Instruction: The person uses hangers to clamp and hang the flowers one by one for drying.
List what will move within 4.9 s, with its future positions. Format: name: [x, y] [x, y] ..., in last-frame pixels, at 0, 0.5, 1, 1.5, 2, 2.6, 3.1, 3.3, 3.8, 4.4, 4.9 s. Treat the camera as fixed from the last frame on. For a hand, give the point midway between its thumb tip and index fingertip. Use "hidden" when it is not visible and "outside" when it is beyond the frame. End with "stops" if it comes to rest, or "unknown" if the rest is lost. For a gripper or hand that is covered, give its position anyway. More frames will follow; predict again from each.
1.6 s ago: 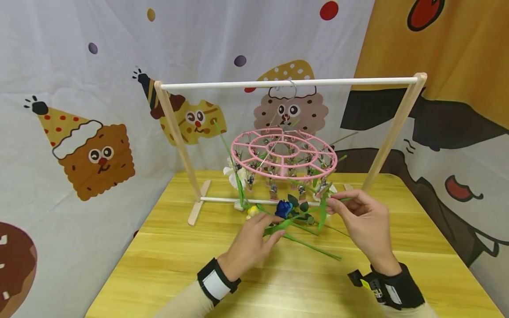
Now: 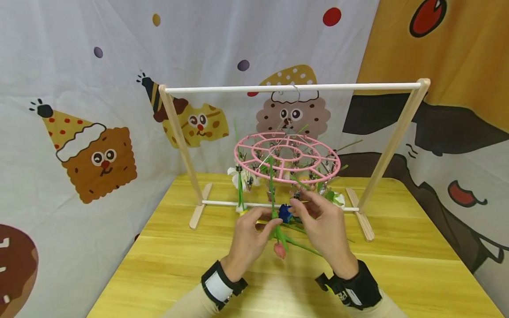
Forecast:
pink tulip: [274, 209] [278, 208] [279, 206] [280, 205] [284, 205] [286, 208] [292, 208] [294, 208] [299, 206] [308, 205] [315, 201]
left hand: [282, 219] [287, 218] [288, 216] [291, 215] [297, 215] [297, 215] [294, 219] [291, 222] [289, 227] [286, 234] [275, 236]
right hand: [297, 198] [295, 197] [299, 196] [300, 196] [300, 196] [297, 196] [300, 196] [302, 196] [307, 195] [316, 192] [323, 189]

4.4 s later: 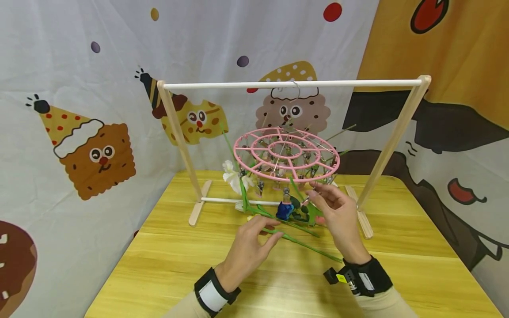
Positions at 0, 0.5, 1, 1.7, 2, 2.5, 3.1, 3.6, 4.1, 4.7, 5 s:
pink tulip: [308, 202] [314, 200] [321, 194] [324, 191] stops
orange-yellow tulip: [298, 242] [298, 242] [298, 242] [298, 242] [296, 242] [293, 250] [286, 244] [284, 242] [281, 237] [279, 220] [275, 211]
left hand: [285, 232] [274, 233] [260, 230] [270, 235] [278, 237] [277, 244] [272, 250] [267, 248] [272, 245] [262, 232] [265, 225]
right hand: [315, 190] [323, 187] [329, 183] [338, 192] [336, 203] [319, 238] [320, 247] [320, 243] [313, 237] [313, 214] [305, 205]

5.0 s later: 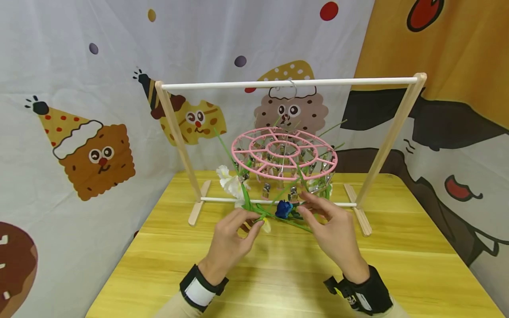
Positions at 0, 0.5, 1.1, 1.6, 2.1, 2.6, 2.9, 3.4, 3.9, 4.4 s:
orange-yellow tulip: [271, 205] [270, 206] [272, 206] [274, 202] [277, 203] [281, 205] [285, 206] [286, 207] [289, 206] [294, 199]
left hand: [264, 223] [273, 217] [277, 214] [281, 212] [284, 212] [290, 213] [292, 213] [293, 212] [294, 214] [281, 218]
right hand: [304, 203] [295, 196] [288, 196] [294, 193] [298, 192] [298, 191] [299, 192] [299, 193] [300, 192] [307, 189]

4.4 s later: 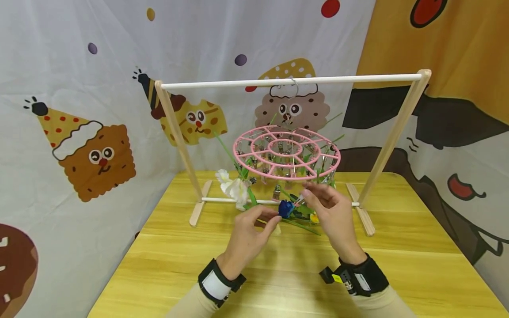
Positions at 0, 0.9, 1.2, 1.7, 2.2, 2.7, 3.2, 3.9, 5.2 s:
orange-yellow tulip: [295, 200] [314, 192] [315, 190] [315, 189] [315, 189] [315, 189] [315, 189] [315, 189] hidden
pale blue tulip: hidden [270, 215] [270, 215] [274, 218] [275, 240] [275, 245] [273, 241] [261, 213] [276, 215]
left hand: [282, 218] [272, 228] [280, 229] [277, 223] [274, 239] [273, 246] [275, 246] [261, 228] [282, 223]
right hand: [308, 189] [320, 190] [328, 191] [333, 209] [321, 228] [314, 248] [317, 234] [303, 204] [295, 194]

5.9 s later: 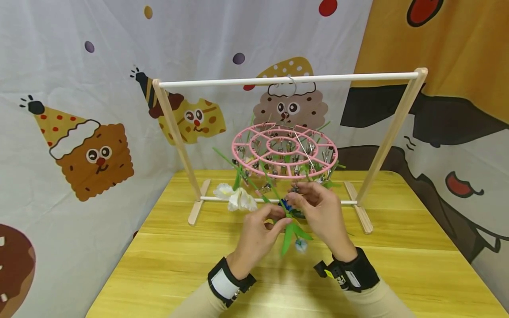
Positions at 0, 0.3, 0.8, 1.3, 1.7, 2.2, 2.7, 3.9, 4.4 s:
pale blue tulip: [287, 213] [291, 212] [295, 208] [297, 208] [297, 208] [305, 211] [309, 206] [304, 206] [304, 206]
blue rose: [287, 207] [287, 207] [287, 207] [287, 207] [287, 207] [287, 207] [287, 207] [296, 218] [293, 228]
left hand: [293, 219] [296, 216] [300, 212] [302, 210] [303, 210] [308, 214] [306, 231] [287, 262] [274, 256]
right hand: [295, 193] [298, 191] [306, 189] [309, 190] [308, 190] [310, 190] [316, 187] [340, 233] [335, 246]

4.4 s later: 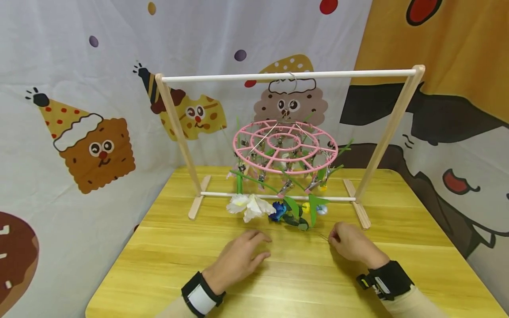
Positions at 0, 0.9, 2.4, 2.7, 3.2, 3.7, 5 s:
blue rose: [293, 219] [276, 245] [256, 231] [247, 228] [240, 223] [249, 226] [287, 225]
left hand: [273, 250] [285, 243] [257, 229] [246, 225] [237, 222] [248, 225] [289, 221]
right hand: [333, 241] [310, 253] [302, 181] [298, 179] [307, 177] [327, 173] [296, 187]

